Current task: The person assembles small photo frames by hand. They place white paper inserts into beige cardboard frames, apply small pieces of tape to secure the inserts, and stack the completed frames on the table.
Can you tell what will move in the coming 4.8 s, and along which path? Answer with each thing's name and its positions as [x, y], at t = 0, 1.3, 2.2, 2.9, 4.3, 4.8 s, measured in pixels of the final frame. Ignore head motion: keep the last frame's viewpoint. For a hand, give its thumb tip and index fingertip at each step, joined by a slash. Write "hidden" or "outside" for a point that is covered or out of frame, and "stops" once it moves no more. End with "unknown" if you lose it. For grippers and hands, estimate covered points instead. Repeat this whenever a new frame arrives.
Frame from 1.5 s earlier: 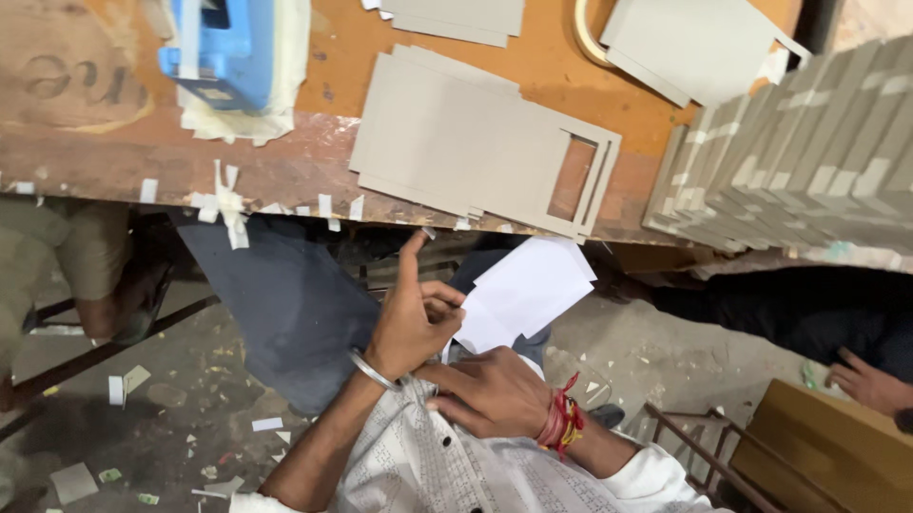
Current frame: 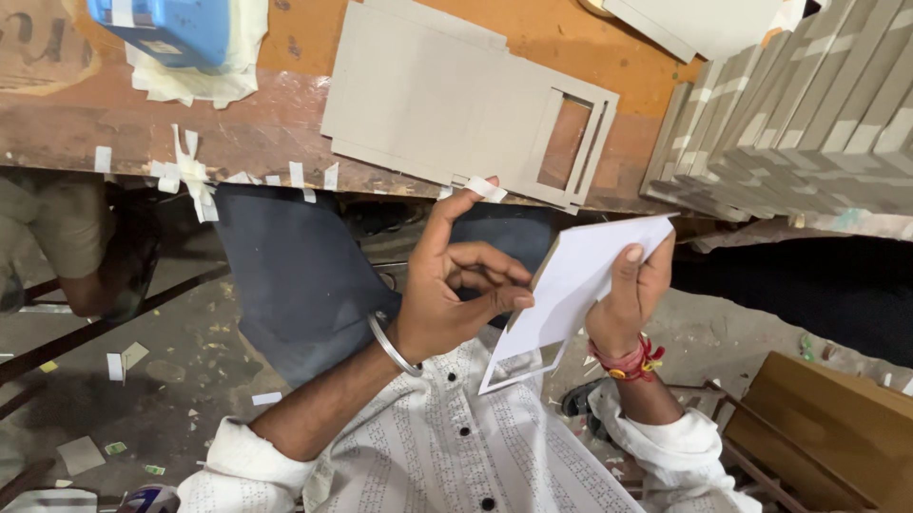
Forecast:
beige cardboard frame with window and white inner side: [571, 292] [539, 79] [521, 76] [528, 84] [526, 75] [493, 91]
small white tape strip: [485, 188] [352, 176] [376, 175] [466, 207] hidden hidden
left hand: [527, 293]/[484, 187] [450, 229]/[344, 164] [462, 209]/[356, 152] [458, 210]/[453, 223] [475, 171]/[447, 144] [365, 163]/[345, 131]
right hand: [638, 249]/[626, 226] [492, 137]/[460, 143] [451, 182]/[439, 160] [471, 170]/[440, 150] [449, 191]/[487, 106] [537, 246]/[615, 194]

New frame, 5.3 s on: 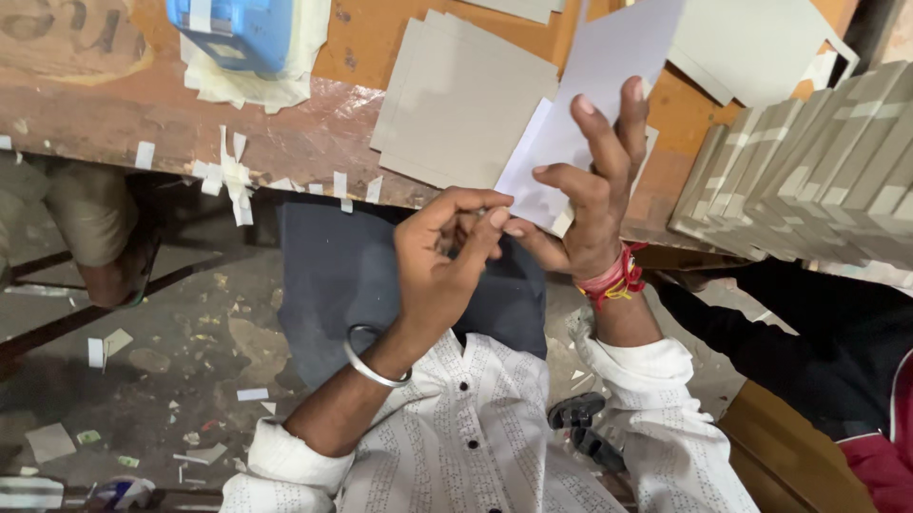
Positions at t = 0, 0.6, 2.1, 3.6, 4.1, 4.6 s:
beige cardboard frame with window and white inner side: [592, 107] [577, 114] [573, 121] [557, 137] [617, 145] [583, 139]
small white tape strip: hidden hidden [264, 159] [451, 143] [397, 145] [407, 169]
left hand: [502, 211]/[510, 204] [342, 148]/[334, 142] [360, 194]/[267, 182] [509, 210]/[454, 147] [448, 187]/[399, 137] [466, 215]/[404, 169]
right hand: [500, 217]/[543, 166] [501, 217]/[543, 174] [495, 215]/[535, 171] [494, 206]/[523, 139] [573, 259]/[647, 180] [508, 228]/[507, 217]

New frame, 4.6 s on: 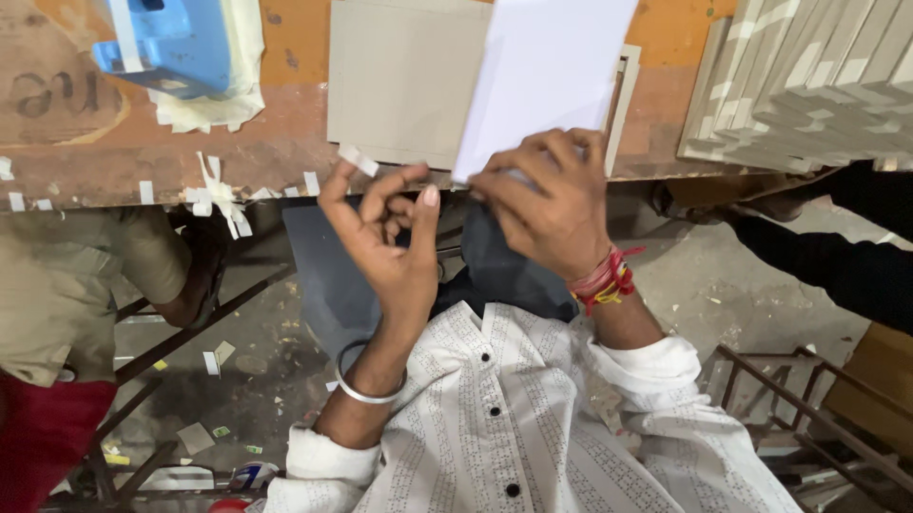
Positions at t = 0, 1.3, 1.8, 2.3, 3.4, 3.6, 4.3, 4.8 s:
beige cardboard frame with window and white inner side: [542, 78] [507, 267] [508, 252] [494, 81] [484, 75] [487, 66] [495, 67] [475, 95]
small white tape strip: [358, 160] [395, 153] [401, 150] [389, 52] [362, 68] [369, 71] [388, 77] [363, 145]
left hand: [433, 193]/[357, 160] [474, 239]/[369, 144] [461, 223]/[380, 146] [455, 123]/[365, 68] [460, 133]/[344, 79] [452, 132]/[352, 81] [455, 132]/[369, 85] [434, 170]/[345, 136]
right hand: [483, 196]/[476, 185] [520, 197]/[528, 178] [528, 186]/[533, 157] [518, 47]/[524, 11] [489, 150]/[480, 129] [492, 142]/[483, 127] [486, 145]/[480, 127] [469, 175]/[463, 166]

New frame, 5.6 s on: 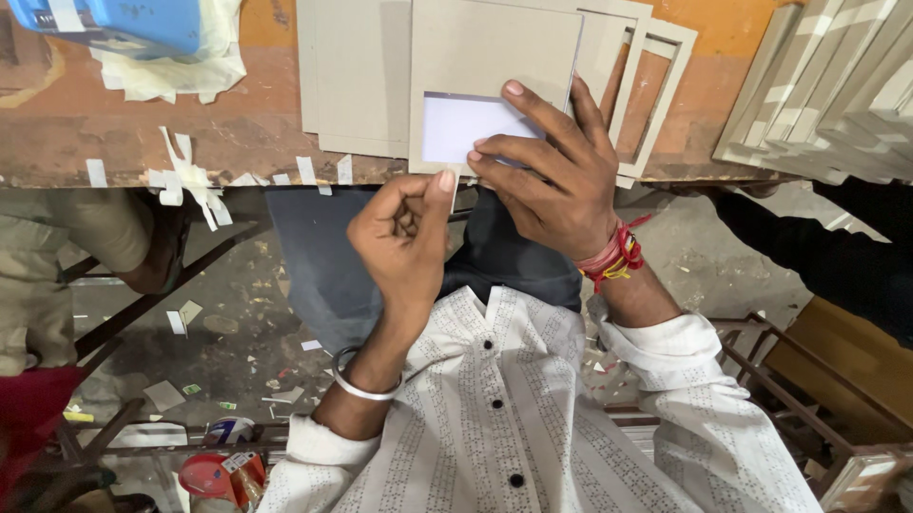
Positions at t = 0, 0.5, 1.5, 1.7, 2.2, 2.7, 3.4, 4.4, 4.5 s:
beige cardboard frame with window and white inner side: [492, 86] [491, 89] [482, 105] [488, 114] [485, 166] [496, 159] [473, 177] [482, 73] [472, 80]
left hand: [445, 179]/[447, 194] [445, 182]/[444, 184] [448, 191]/[454, 189] [450, 198]/[453, 199] [429, 226]/[426, 222] [430, 217]/[429, 213] [404, 201]/[411, 199] [410, 133]/[381, 84] [405, 141]/[376, 101]
right hand: [476, 173]/[476, 164] [476, 173]/[475, 166] [492, 171]/[476, 176] [487, 182]/[477, 184] [475, 227]/[476, 240] [482, 234]/[463, 243] [503, 228]/[514, 228] [466, 158]/[492, 39] [469, 163]/[486, 63]

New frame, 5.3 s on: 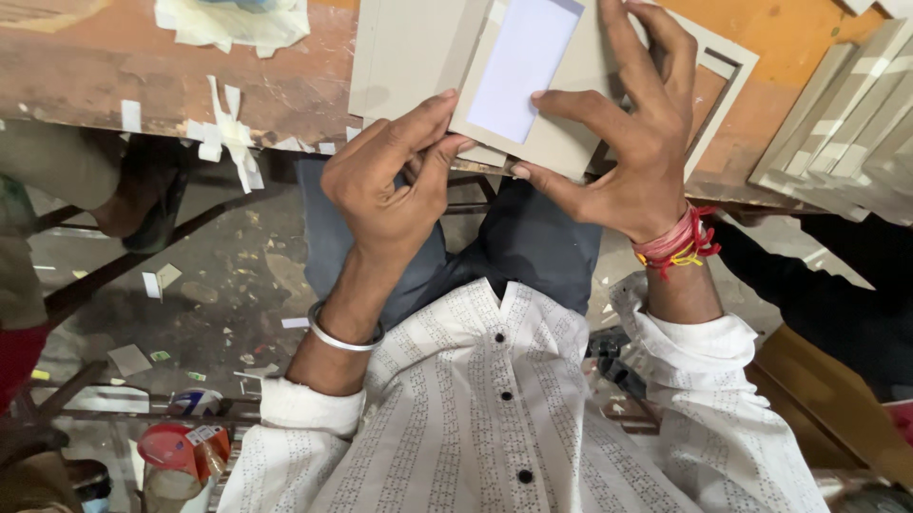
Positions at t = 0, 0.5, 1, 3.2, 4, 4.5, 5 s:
small white tape strip: hidden hidden hidden hidden hidden [419, 158] [516, 174]
small white tape strip: hidden hidden hidden hidden hidden [329, 91] [444, 128]
left hand: [462, 128]/[445, 93] [411, 123]/[398, 106] outside outside outside [410, 158]/[294, 81] [515, 175]/[453, 125]
right hand: [524, 166]/[543, 105] [527, 168]/[548, 114] [531, 173]/[556, 115] [519, 172]/[539, 112] [518, 172]/[543, 117] [523, 176]/[545, 115] [545, 183]/[545, 114]

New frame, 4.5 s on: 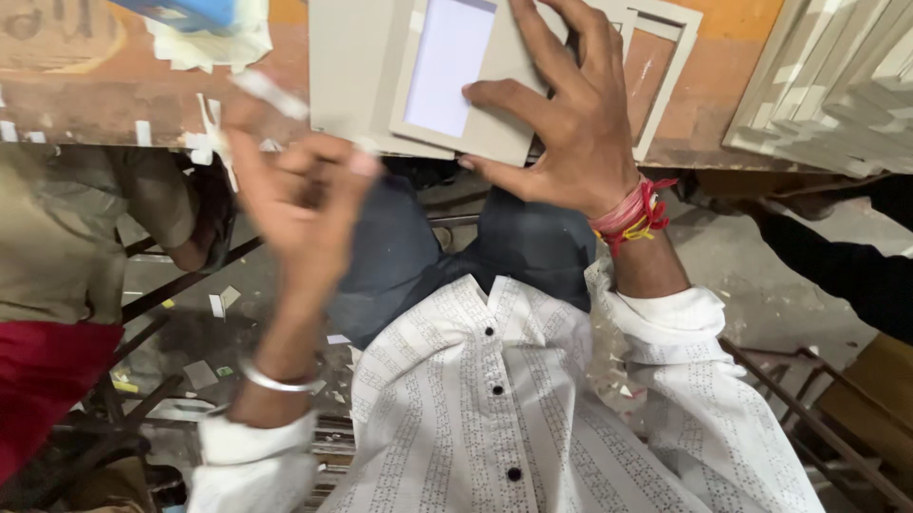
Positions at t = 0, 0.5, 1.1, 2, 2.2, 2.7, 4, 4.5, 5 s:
beige cardboard frame with window and white inner side: [478, 68] [469, 71] [472, 79] [473, 111] [464, 118] [379, 219] [375, 76] [368, 77] [357, 98]
small white tape strip: [365, 148] [462, 156] hidden hidden hidden hidden hidden hidden hidden
small white tape strip: [271, 94] [386, 119] [398, 126] [382, 151] [368, 164] [319, 252] [145, 21] [298, 155] [291, 174]
left hand: [354, 149]/[242, 89] [459, 157]/[396, 116] [473, 150]/[403, 108] [465, 188]/[377, 146] [459, 205]/[366, 161] [422, 265]/[277, 209] [302, 73]/[169, 26] [361, 170]/[283, 139] [333, 169]/[282, 152]
right hand: [474, 159]/[480, 97] [497, 164]/[478, 95] [493, 160]/[496, 90] [489, 193]/[495, 131] [488, 208]/[497, 151] [485, 299]/[460, 223] [444, 265]/[526, 268] [410, 170]/[396, 2] [423, 188]/[392, 90]

